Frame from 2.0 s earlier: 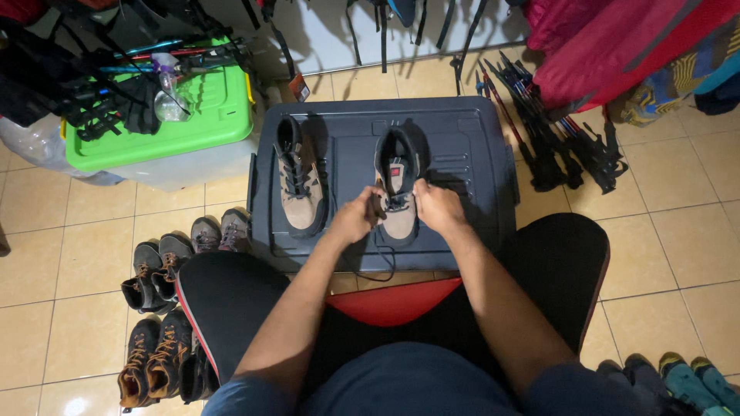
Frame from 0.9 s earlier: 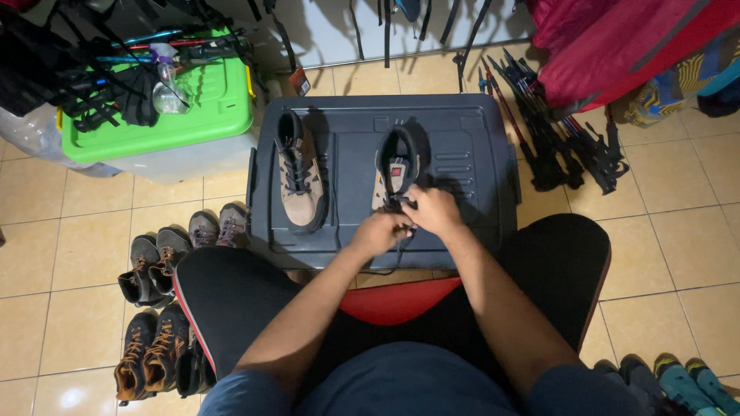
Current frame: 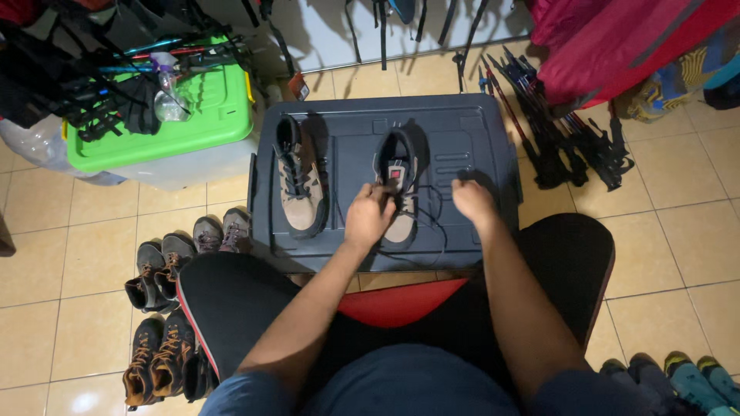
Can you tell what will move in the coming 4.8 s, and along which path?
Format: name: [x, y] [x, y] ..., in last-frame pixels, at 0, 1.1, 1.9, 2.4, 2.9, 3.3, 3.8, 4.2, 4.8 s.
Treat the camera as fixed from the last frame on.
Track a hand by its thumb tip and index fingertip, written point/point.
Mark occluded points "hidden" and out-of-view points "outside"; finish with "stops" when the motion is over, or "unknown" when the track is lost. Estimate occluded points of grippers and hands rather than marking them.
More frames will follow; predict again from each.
black shoelace: [416, 201] [408, 210] [401, 197] [407, 197] [395, 198] [390, 202] [392, 203] [380, 205] [381, 197]
left hand: [395, 202]/[388, 192] [386, 182]/[389, 182] [391, 183]/[394, 185] [397, 194]/[398, 184] [343, 166]/[348, 169] [318, 196]/[311, 200] [384, 199]/[378, 200] [386, 207]/[387, 209] [330, 184]/[316, 181]
right hand: [452, 184]/[453, 196] [451, 247]/[448, 242] [406, 184]/[404, 181] [406, 192]/[412, 180] [423, 191]/[411, 181] [427, 189]/[414, 183] [415, 191]/[406, 179] [375, 180]/[385, 180] [393, 175]/[399, 176]

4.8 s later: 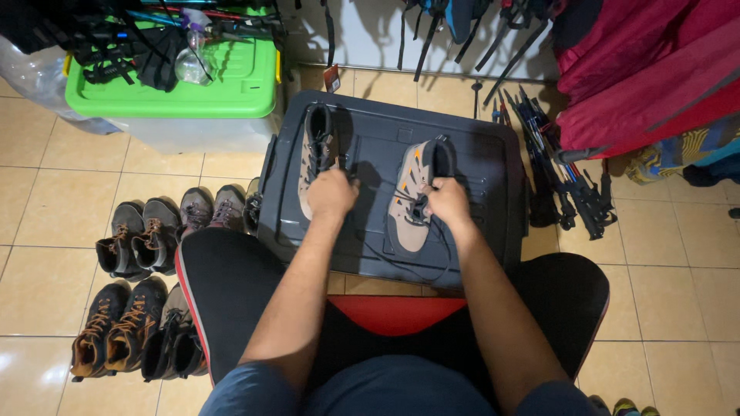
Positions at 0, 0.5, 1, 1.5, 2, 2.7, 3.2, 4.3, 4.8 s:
black shoelace: [404, 206] [401, 209] [408, 210] [408, 209] [407, 207] [424, 203] [420, 208] [432, 212] [429, 208]
left hand: [356, 183]/[341, 177] [389, 185]/[388, 179] [395, 187]/[399, 184] [400, 185]/[403, 179] [405, 187]/[402, 180] [404, 180]/[396, 185] [394, 178]/[385, 177] [425, 183]/[424, 179] [427, 181]/[426, 183]
right hand: [419, 187]/[423, 189] [408, 185]/[412, 187] [415, 183]/[414, 185] [410, 183]/[409, 185] [410, 191]/[406, 185] [463, 194]/[465, 185] [468, 207]/[470, 207] [449, 195]/[446, 189] [439, 191]/[440, 185]

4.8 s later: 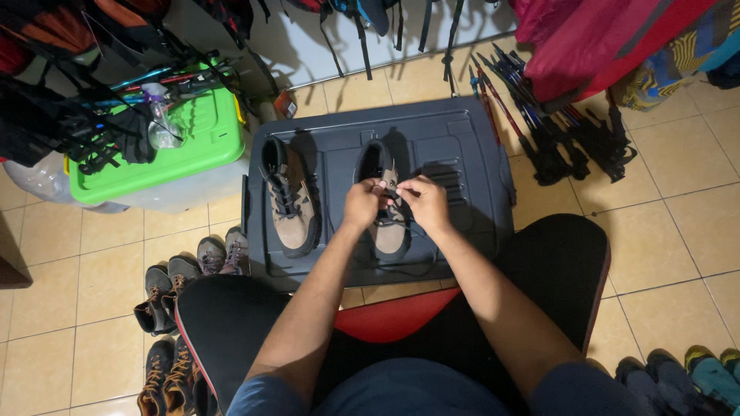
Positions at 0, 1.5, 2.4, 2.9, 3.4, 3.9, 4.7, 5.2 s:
left hand: [385, 182]/[387, 183] [392, 188]/[394, 184] [385, 190]/[387, 187] [354, 244]/[343, 224] [363, 230]/[344, 230] [391, 235]/[385, 228] [383, 215]/[387, 213] [389, 215]/[390, 210]
right hand: [397, 189]/[395, 184] [398, 187]/[397, 181] [482, 142]/[473, 135] [402, 236]/[410, 225] [400, 225]/[396, 221] [384, 213]/[384, 219] [403, 210]/[403, 206] [405, 209]/[403, 206]

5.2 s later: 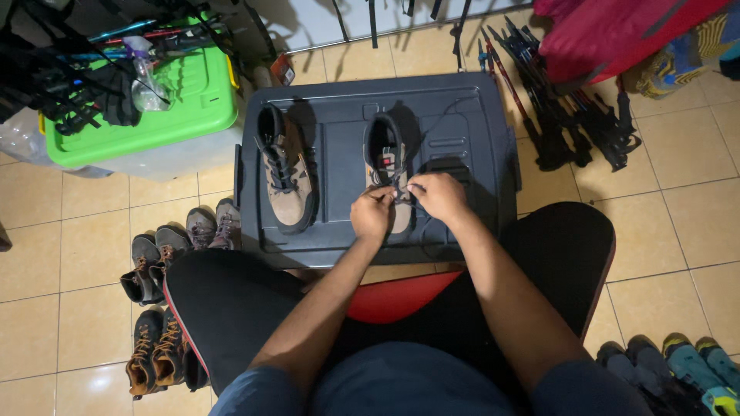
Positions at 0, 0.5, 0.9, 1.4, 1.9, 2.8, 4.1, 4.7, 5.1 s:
black shoelace: [399, 188] [389, 185] [384, 189] [383, 186] [384, 187] [376, 191] [380, 186] [377, 187] [383, 181]
left hand: [392, 193]/[394, 188] [396, 192]/[395, 190] [350, 180]/[356, 183] [299, 218]/[298, 215] [383, 203]/[368, 209] [362, 193]/[359, 196] [374, 196]/[366, 188] stops
right hand: [410, 188]/[408, 185] [399, 197]/[402, 181] [399, 199]/[400, 181] [399, 199]/[403, 183] [400, 197]/[402, 181] [404, 203]/[385, 187] [392, 166]/[389, 165] [377, 177]/[382, 178] [396, 159]/[393, 146]

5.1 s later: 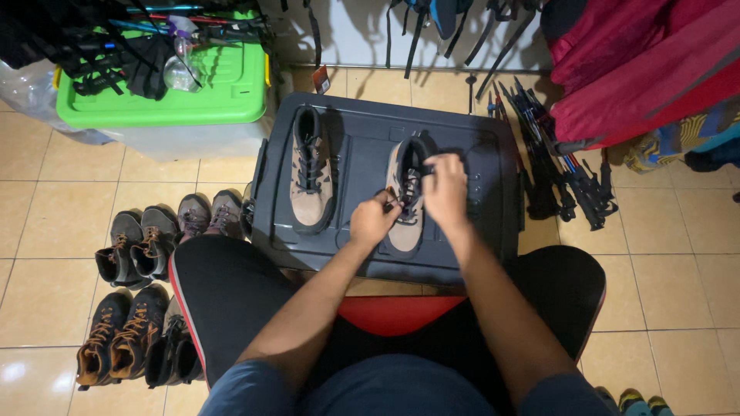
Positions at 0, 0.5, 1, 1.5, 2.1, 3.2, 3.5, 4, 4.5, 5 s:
black shoelace: [409, 199] [417, 198] [401, 205] [397, 207] [398, 209] [408, 202] [411, 209] [406, 208] [422, 202] [418, 199]
left hand: [399, 208]/[392, 204] [399, 210]/[394, 204] [381, 198]/[386, 197] [392, 198]/[394, 195] [393, 201]/[392, 195] [393, 209]/[383, 197] [393, 208]/[384, 197] [393, 209]/[386, 198] [410, 203]/[408, 194] [414, 202]/[413, 188]
right hand: [427, 180]/[427, 167] [454, 165]/[454, 167] [398, 205]/[401, 200] [400, 202]/[405, 197] [402, 205]/[398, 199] [459, 180]/[460, 179] [441, 224]/[447, 223] [458, 225]/[459, 224] [438, 205]/[432, 210] [428, 202]/[423, 195]

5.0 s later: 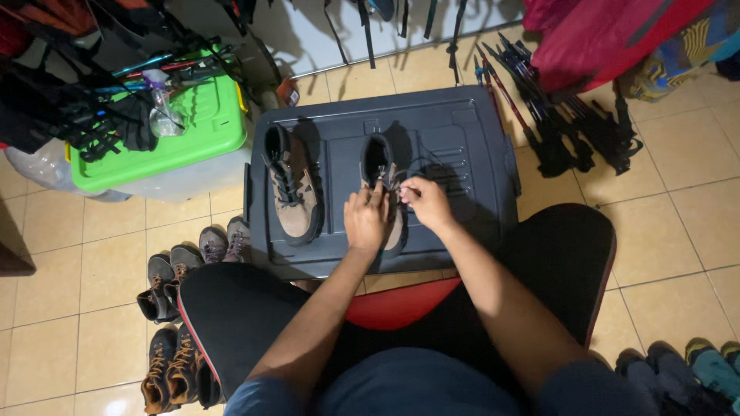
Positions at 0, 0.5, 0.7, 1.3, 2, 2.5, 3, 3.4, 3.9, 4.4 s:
black shoelace: [394, 191] [396, 189] [395, 190] [392, 192] [391, 191] [392, 195] [388, 189] [379, 199] [366, 195] [372, 204]
left hand: [386, 195]/[381, 181] [388, 197]/[385, 183] [391, 190]/[389, 186] [387, 194]/[387, 194] [385, 194]/[384, 187] [382, 193]/[386, 187] [387, 190]/[386, 188] [320, 178]/[323, 184] [243, 189]/[244, 192] [346, 192]/[349, 190]
right hand: [405, 191]/[399, 186] [401, 182]/[398, 178] [401, 181]/[399, 178] [398, 185]/[393, 183] [398, 180]/[395, 178] [399, 183]/[397, 183] [394, 183]/[398, 169] [393, 179]/[389, 160] [391, 181]/[390, 164] [366, 179]/[371, 168]

